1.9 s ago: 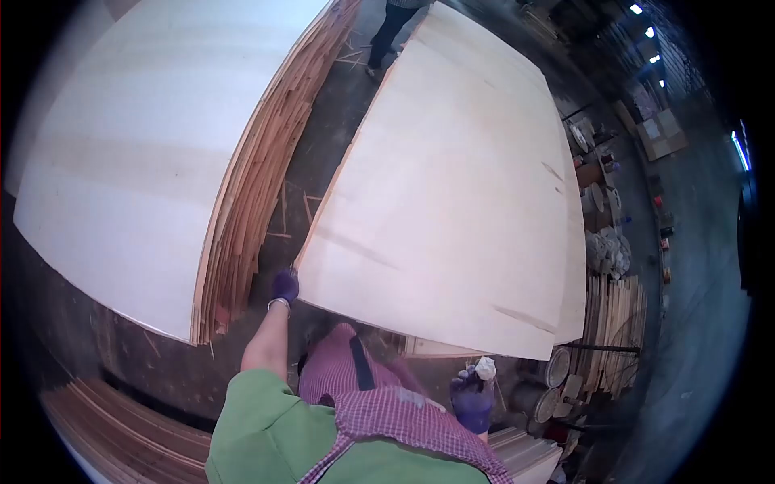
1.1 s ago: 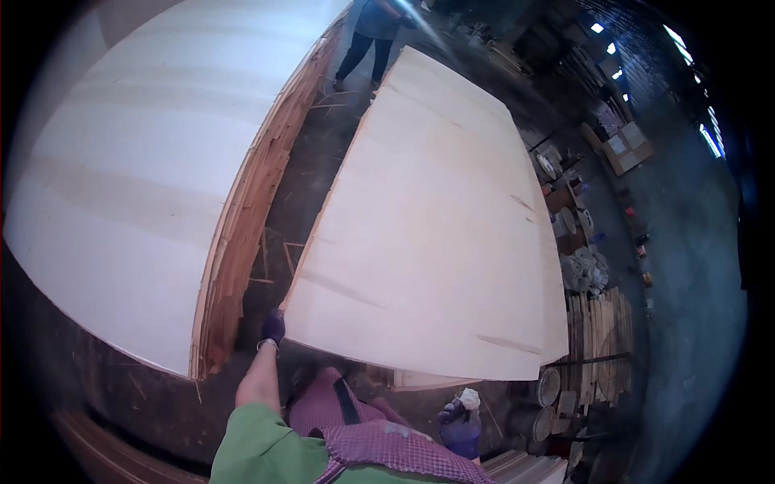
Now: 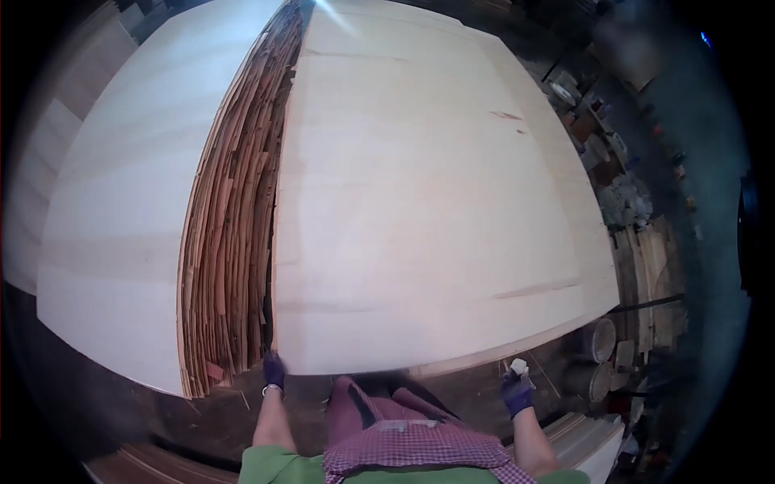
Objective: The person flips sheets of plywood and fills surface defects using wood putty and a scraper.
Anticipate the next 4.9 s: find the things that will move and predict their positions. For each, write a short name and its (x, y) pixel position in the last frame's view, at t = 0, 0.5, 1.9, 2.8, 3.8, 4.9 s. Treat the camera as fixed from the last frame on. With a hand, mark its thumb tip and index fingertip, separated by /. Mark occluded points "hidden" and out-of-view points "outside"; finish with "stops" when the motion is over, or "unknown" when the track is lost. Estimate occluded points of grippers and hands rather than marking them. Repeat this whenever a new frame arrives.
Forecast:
pale plywood sheet with brown streaks: (418, 181) (445, 201) (114, 136) (101, 293) (90, 267) (90, 268)
scraper with lump of wood putty: (519, 367) (550, 333) hidden (195, 360) (145, 351) (146, 262)
narrow metal blade: hidden hidden hidden hidden (83, 337) (75, 278)
left hand: (273, 350)/(271, 350) (258, 403)/(256, 400) (271, 377)/(279, 376) (107, 383)/(99, 377) (88, 343)/(79, 336) (74, 278)/(77, 288)
right hand: (528, 367)/(517, 367) (555, 332)/(542, 323) unknown

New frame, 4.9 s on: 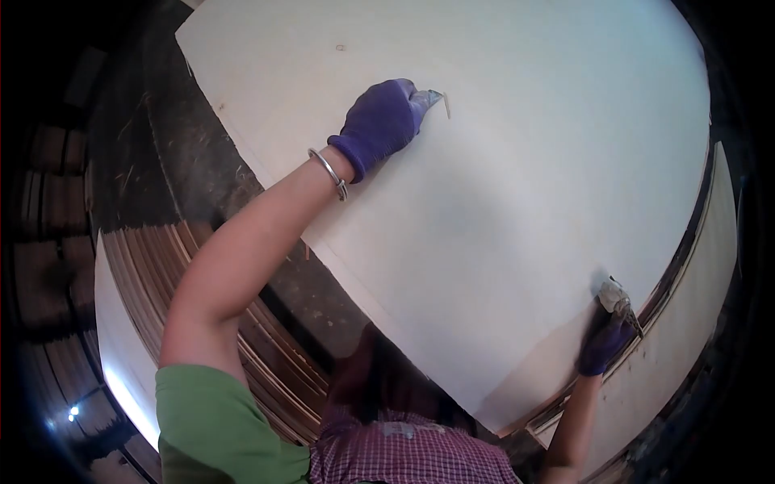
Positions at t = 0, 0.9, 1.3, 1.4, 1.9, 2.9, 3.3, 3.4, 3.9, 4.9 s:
narrow metal blade: (430, 98) (439, 102) (438, 126) (430, 113) (435, 104) (435, 100) (432, 109) (435, 109) (439, 111) hidden
left hand: (429, 96)/(407, 111) (432, 99)/(420, 100) (432, 116)/(417, 116) (425, 109)/(411, 116) (427, 100)/(414, 106) (433, 99)/(416, 105) (427, 116)/(412, 116) (427, 112)/(414, 111) (430, 116)/(415, 113) (445, 207)/(445, 209)

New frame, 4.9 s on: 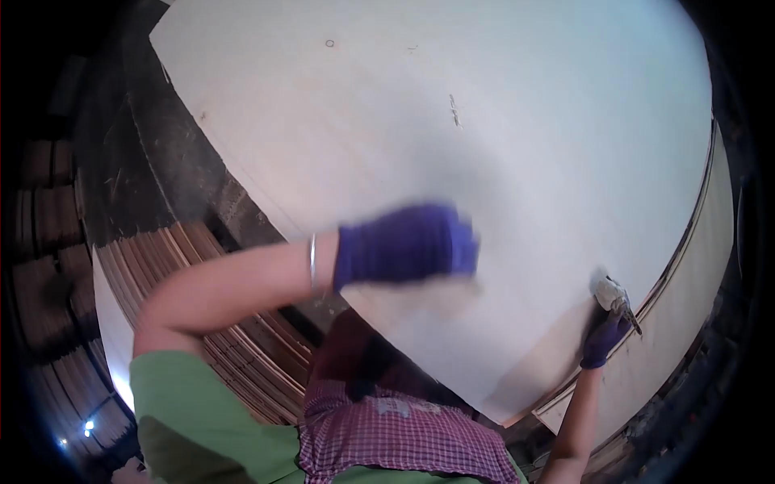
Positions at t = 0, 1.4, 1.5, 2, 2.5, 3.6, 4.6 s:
scraper with lump of wood putty: (610, 294) (609, 296) (609, 297) (612, 295) (610, 294) (574, 123) (517, 313)
narrow metal blade: hidden (439, 123) (440, 123) (451, 124) (440, 116) (427, 339) (282, 35)
left hand: (454, 225)/(453, 226) (426, 127)/(421, 152) (427, 129)/(421, 152) (443, 131)/(436, 150) (430, 122)/(422, 144) (426, 274)/(421, 272) (270, 46)/(270, 40)
right hand: (621, 301)/(615, 286) (622, 304)/(614, 286) (622, 304)/(614, 286) (623, 303)/(612, 284) (622, 301)/(614, 284) (583, 134)/(567, 109) (530, 314)/(525, 294)

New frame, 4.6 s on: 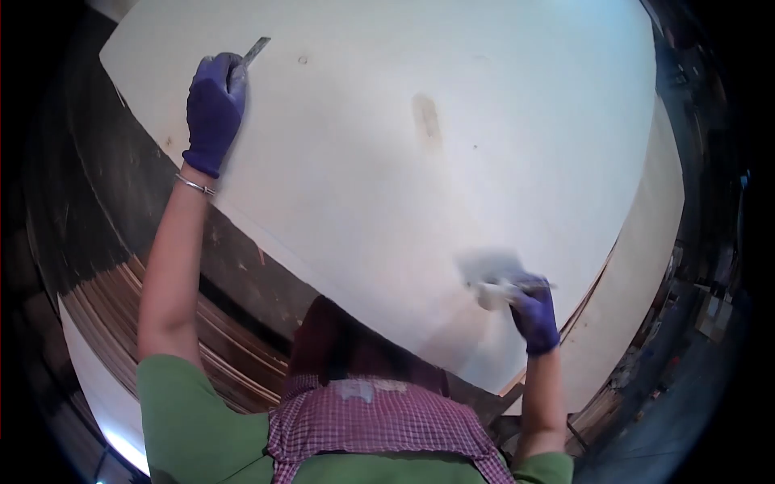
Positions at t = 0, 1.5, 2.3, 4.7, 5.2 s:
plywood sheet with dark knots: (636, 266) (636, 266) (606, 360) (697, 150) (527, 160)
scraper with lump of wood putty: (499, 293) (550, 439) (532, 440) outside (618, 405)
left hand: (243, 63)/(242, 56) (560, 442)/(559, 436) (532, 415)/(525, 411) (502, 367)/(506, 365) (506, 364)/(510, 359)
right hand: (510, 291)/(502, 276) (551, 442)/(553, 434) (533, 445)/(534, 439) (627, 481)/(636, 476) (618, 412)/(621, 401)

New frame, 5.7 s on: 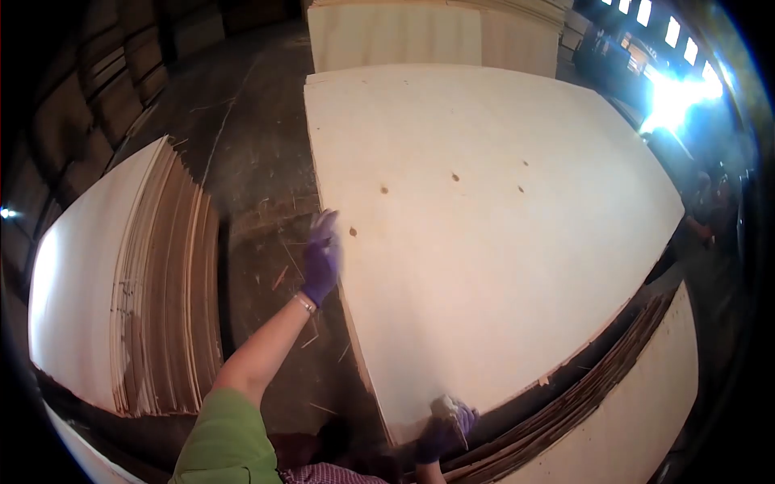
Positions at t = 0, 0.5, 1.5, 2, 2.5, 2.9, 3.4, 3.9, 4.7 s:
plywood sheet with dark knots: (484, 218) (503, 249) (514, 242) stops
plywood sheet with banded grain: (630, 417) (630, 417) (630, 417) outside outside (594, 471) outside stops
scraper with lump of wood putty: (449, 410) (438, 394) outside outside outside outside outside outside outside
narrow metal blade: hidden (380, 222) hidden hidden hidden hidden hidden outside hidden
left hand: (330, 235)/(329, 215) (374, 224)/(383, 207) outside outside outside (467, 430)/(458, 427) outside outside outside
right hand: (445, 407)/(444, 408) (440, 397)/(442, 398) outside outside outside outside outside outside outside

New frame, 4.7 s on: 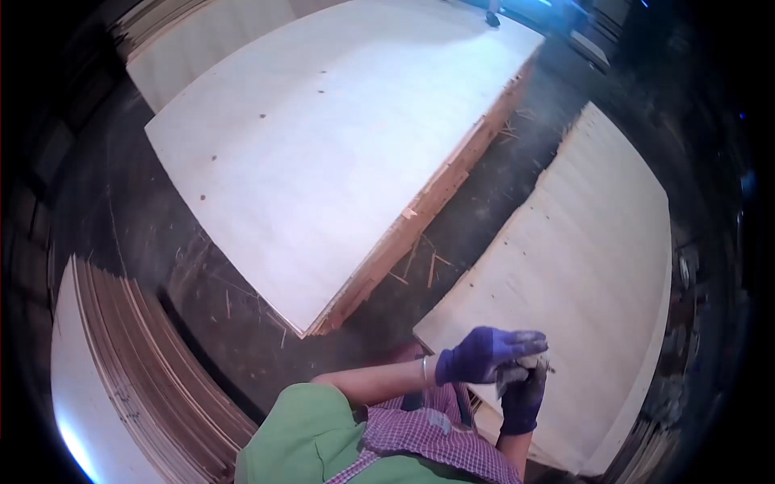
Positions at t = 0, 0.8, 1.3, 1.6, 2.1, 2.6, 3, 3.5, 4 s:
plywood sheet with banded grain: (581, 278) (581, 278) (582, 299) (584, 296) (583, 319) (628, 400) (624, 397) (582, 298) (581, 272)
scraper with lump of wood putty: (528, 361) (529, 389) outside outside (507, 479) (515, 454) (521, 428) (528, 386) (530, 476)
left hand: (524, 373)/(543, 345) (508, 350)/(519, 332) (425, 321)/(422, 321) (426, 319)/(424, 317) (423, 314)/(422, 313) (453, 347)/(450, 346) (482, 483)/outside (421, 310)/(417, 313) (422, 312)/(416, 314)
right hand: (545, 363)/(531, 347) (537, 399)/(527, 385) outside outside (510, 483)/(512, 475) (528, 356)/(508, 352) (481, 386)/(471, 388) (537, 389)/(519, 384) (535, 482)/(528, 475)

